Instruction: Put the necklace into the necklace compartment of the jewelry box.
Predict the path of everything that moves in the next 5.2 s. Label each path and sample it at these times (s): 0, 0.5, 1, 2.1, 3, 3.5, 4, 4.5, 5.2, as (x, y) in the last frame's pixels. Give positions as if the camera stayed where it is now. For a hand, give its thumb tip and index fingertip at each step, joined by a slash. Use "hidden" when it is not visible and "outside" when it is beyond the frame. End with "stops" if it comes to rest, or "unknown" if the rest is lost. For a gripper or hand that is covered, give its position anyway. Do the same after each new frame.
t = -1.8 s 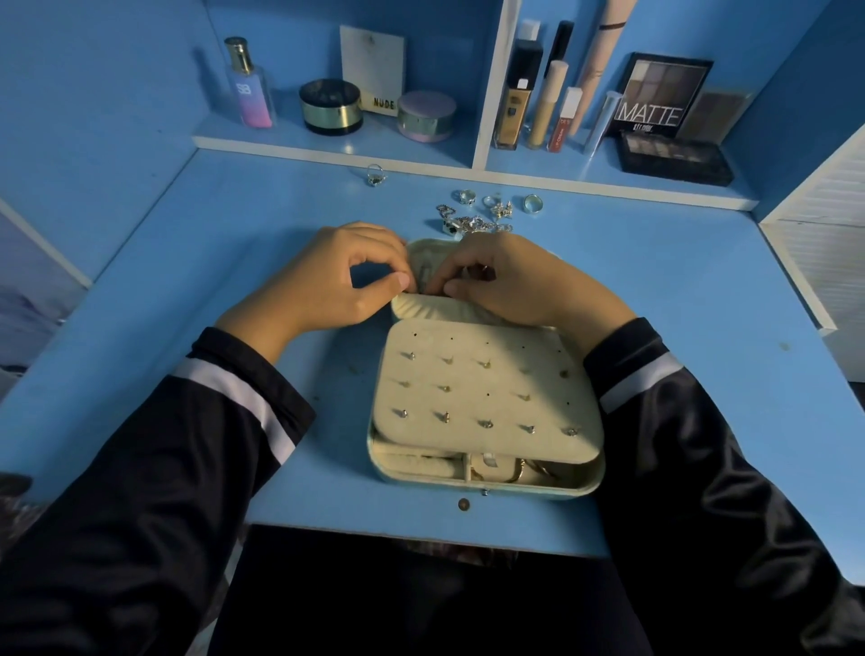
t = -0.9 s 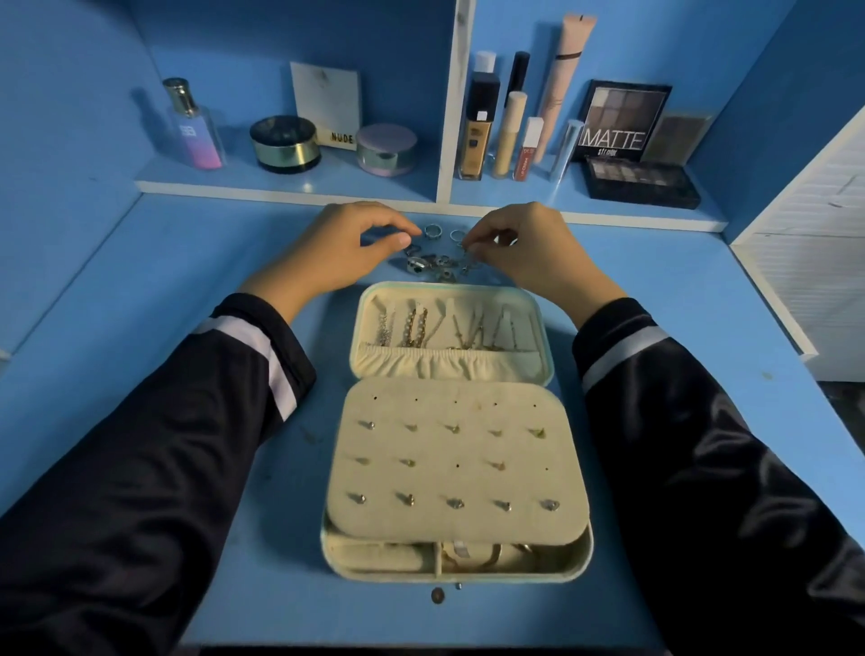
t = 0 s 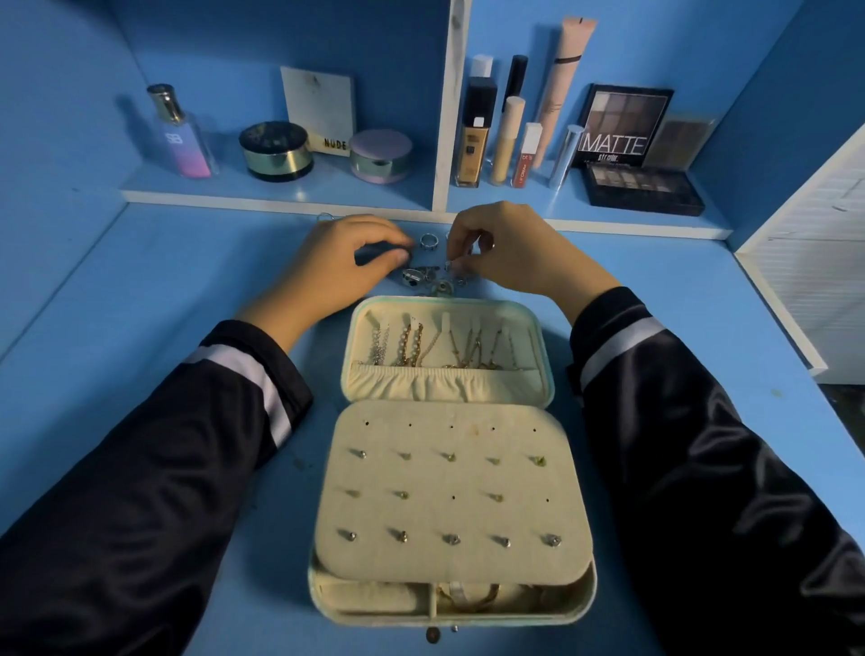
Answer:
thin silver necklace with ring pendant: (447, 273) (449, 224) (461, 199) (521, 241) (446, 362) (451, 367) (450, 368) (464, 372) (460, 364)
left hand: (402, 251)/(412, 241) (446, 235)/(447, 219) (451, 243)/(457, 232) (389, 259)/(395, 254) (409, 306)/(419, 306) (424, 289)/(434, 285) (412, 304)/(418, 301) (448, 336)/(443, 319) (430, 325)/(433, 318)
right hand: (461, 265)/(456, 260) (454, 195)/(451, 188) (478, 147)/(480, 141) (552, 214)/(555, 208) (471, 384)/(461, 384) (434, 316)/(452, 305) (445, 320)/(457, 317) (462, 312)/(465, 305) (481, 319)/(471, 326)

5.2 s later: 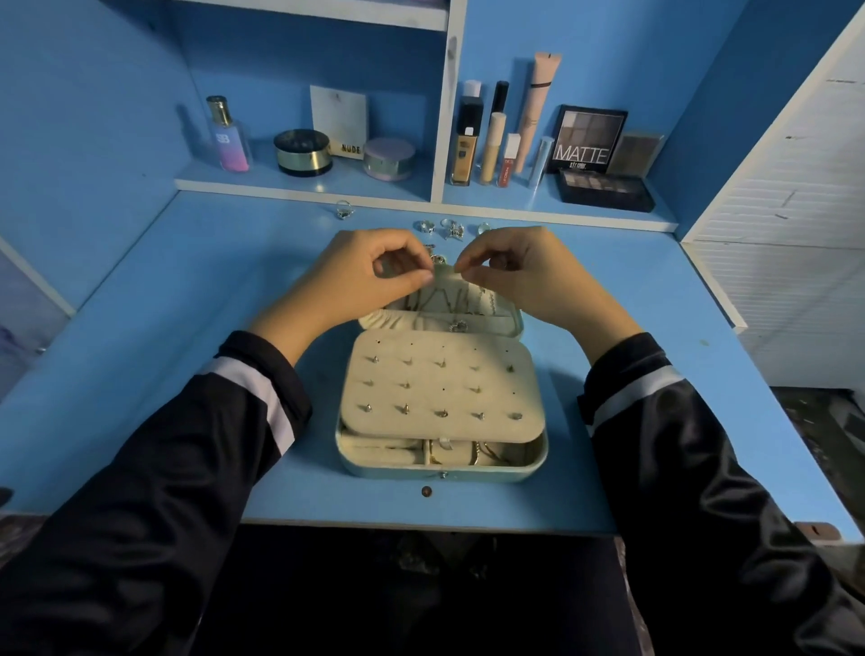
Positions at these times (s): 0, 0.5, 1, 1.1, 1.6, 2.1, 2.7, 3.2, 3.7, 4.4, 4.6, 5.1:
left hand: (428, 277)/(430, 270) (424, 272)/(432, 268) (429, 272)/(427, 270) (418, 270)/(417, 272) (427, 296)/(430, 295) (434, 316)/(442, 305) (431, 297)/(435, 295) (423, 300)/(432, 293) (427, 307)/(434, 304) (422, 317)/(429, 308) (423, 318)/(431, 309) (402, 230)/(411, 226)
right hand: (467, 271)/(459, 275) (473, 269)/(451, 271) (471, 272)/(452, 275) (474, 274)/(455, 277) (464, 294)/(449, 293) (462, 331)/(455, 322) (456, 283)/(457, 279) (444, 300)/(444, 297) (454, 307)/(444, 306) (450, 314)/(435, 307) (451, 312)/(438, 309) (455, 237)/(447, 234)

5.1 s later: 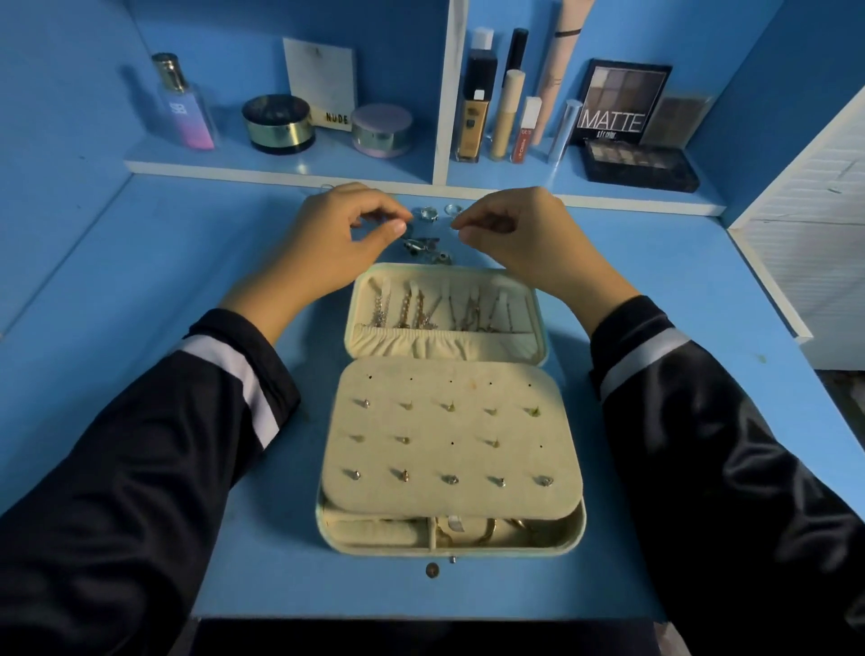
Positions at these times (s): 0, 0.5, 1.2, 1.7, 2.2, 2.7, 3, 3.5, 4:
dark silver beaded chain necklace: (423, 242) (422, 227) (426, 213) (436, 196) (447, 180) (458, 232) (478, 279) (536, 409) (528, 356)
left hand: (398, 222)/(410, 216) (400, 230)/(406, 223) (401, 225)/(407, 221) (436, 182)/(434, 177) (445, 155)/(448, 149) (466, 156)/(474, 149) (453, 184)/(461, 177) (455, 286)/(460, 286) (476, 283)/(476, 288)
right hand: (463, 229)/(453, 226) (445, 229)/(432, 231) (447, 199)/(437, 200) (451, 149)/(443, 150) (479, 138)/(473, 139) (449, 216)/(473, 200) (479, 222)/(488, 211) (539, 282)/(537, 278) (534, 287)/(531, 287)

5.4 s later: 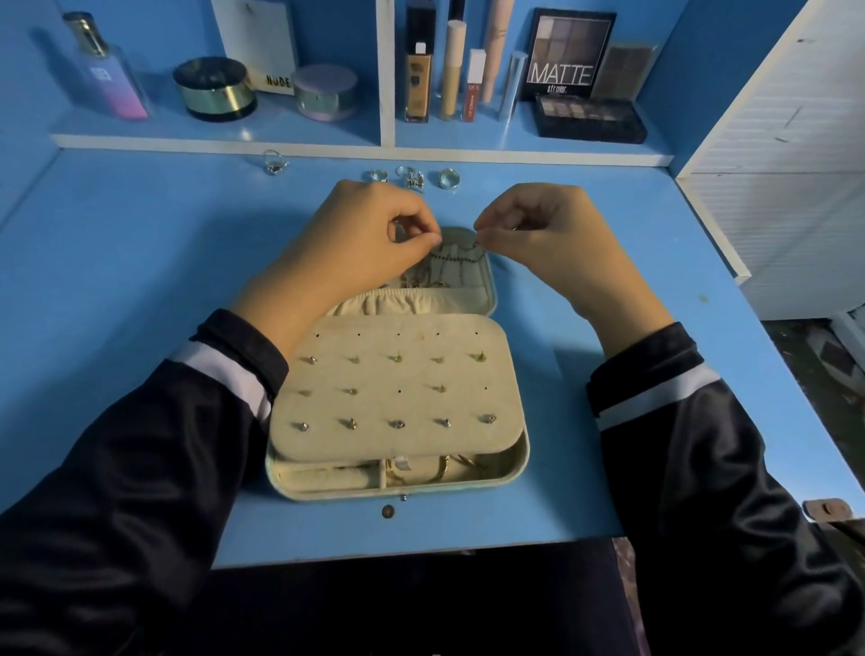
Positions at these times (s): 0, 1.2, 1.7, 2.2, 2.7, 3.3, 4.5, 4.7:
left hand: (434, 236)/(439, 235) (439, 270)/(442, 264) (434, 271)/(441, 273) (435, 288)/(437, 283) (427, 287)/(430, 286) (393, 221)/(403, 212) (349, 190)/(360, 183) (349, 185)/(360, 176)
right hand: (481, 235)/(479, 230) (476, 271)/(462, 270) (488, 271)/(465, 277) (491, 275)/(472, 284) (487, 276)/(453, 285) (478, 228)/(457, 229) (384, 219)/(378, 216) (384, 199)/(381, 198)

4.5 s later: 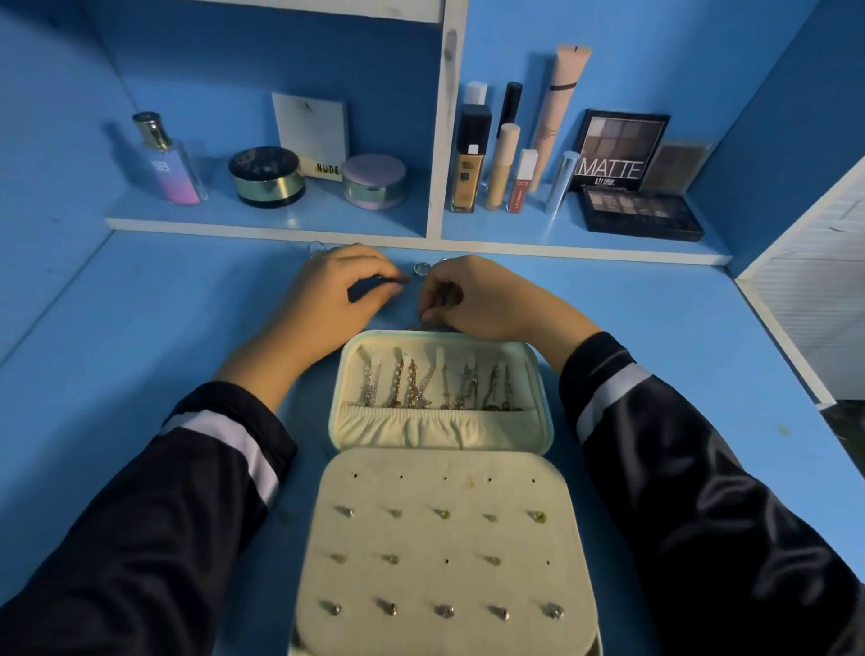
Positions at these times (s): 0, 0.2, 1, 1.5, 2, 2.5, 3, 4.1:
thin smooth metal chain necklace: (432, 325) (433, 320) (424, 286) (428, 299) (433, 310) (468, 399) (457, 432) (436, 415)
left hand: (392, 285)/(403, 278) (393, 281)/(404, 273) (430, 275)/(435, 268) (404, 240)/(411, 236) (390, 243)/(397, 237) (398, 335)/(405, 327) (410, 376)/(417, 379) (424, 342)/(423, 337)
right hand: (426, 315)/(421, 314) (427, 296)/(425, 297) (426, 245)/(429, 240) (439, 252)/(443, 242) (458, 261)/(453, 257) (483, 335)/(479, 328) (471, 371)/(468, 368) (479, 342)/(473, 343)

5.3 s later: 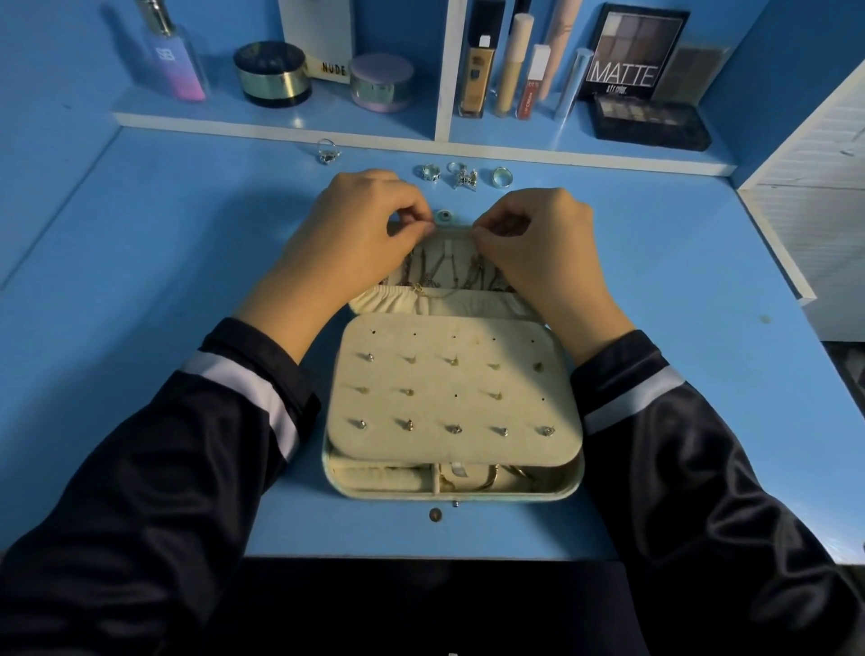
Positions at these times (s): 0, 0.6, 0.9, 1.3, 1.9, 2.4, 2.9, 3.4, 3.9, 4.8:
thin smooth metal chain necklace: (438, 293) (438, 294) (436, 293) (434, 289) (440, 282) (444, 268) stops
left hand: (428, 220)/(425, 220) (432, 225)/(432, 224) (434, 238)/(430, 238) (424, 248)/(440, 240) (438, 288)/(436, 283) (430, 254)/(439, 246) (436, 275)/(440, 272) (435, 287)/(440, 283) (435, 291)/(445, 275) (371, 263)/(394, 239)
right hand: (487, 230)/(479, 232) (484, 238)/(476, 238) (475, 254)/(469, 251) (472, 251)/(465, 250) (477, 276)/(471, 276) (483, 280)/(479, 274) (471, 270)/(458, 274) (467, 284)/(456, 287) (474, 284)/(463, 285) (516, 282)/(509, 240)

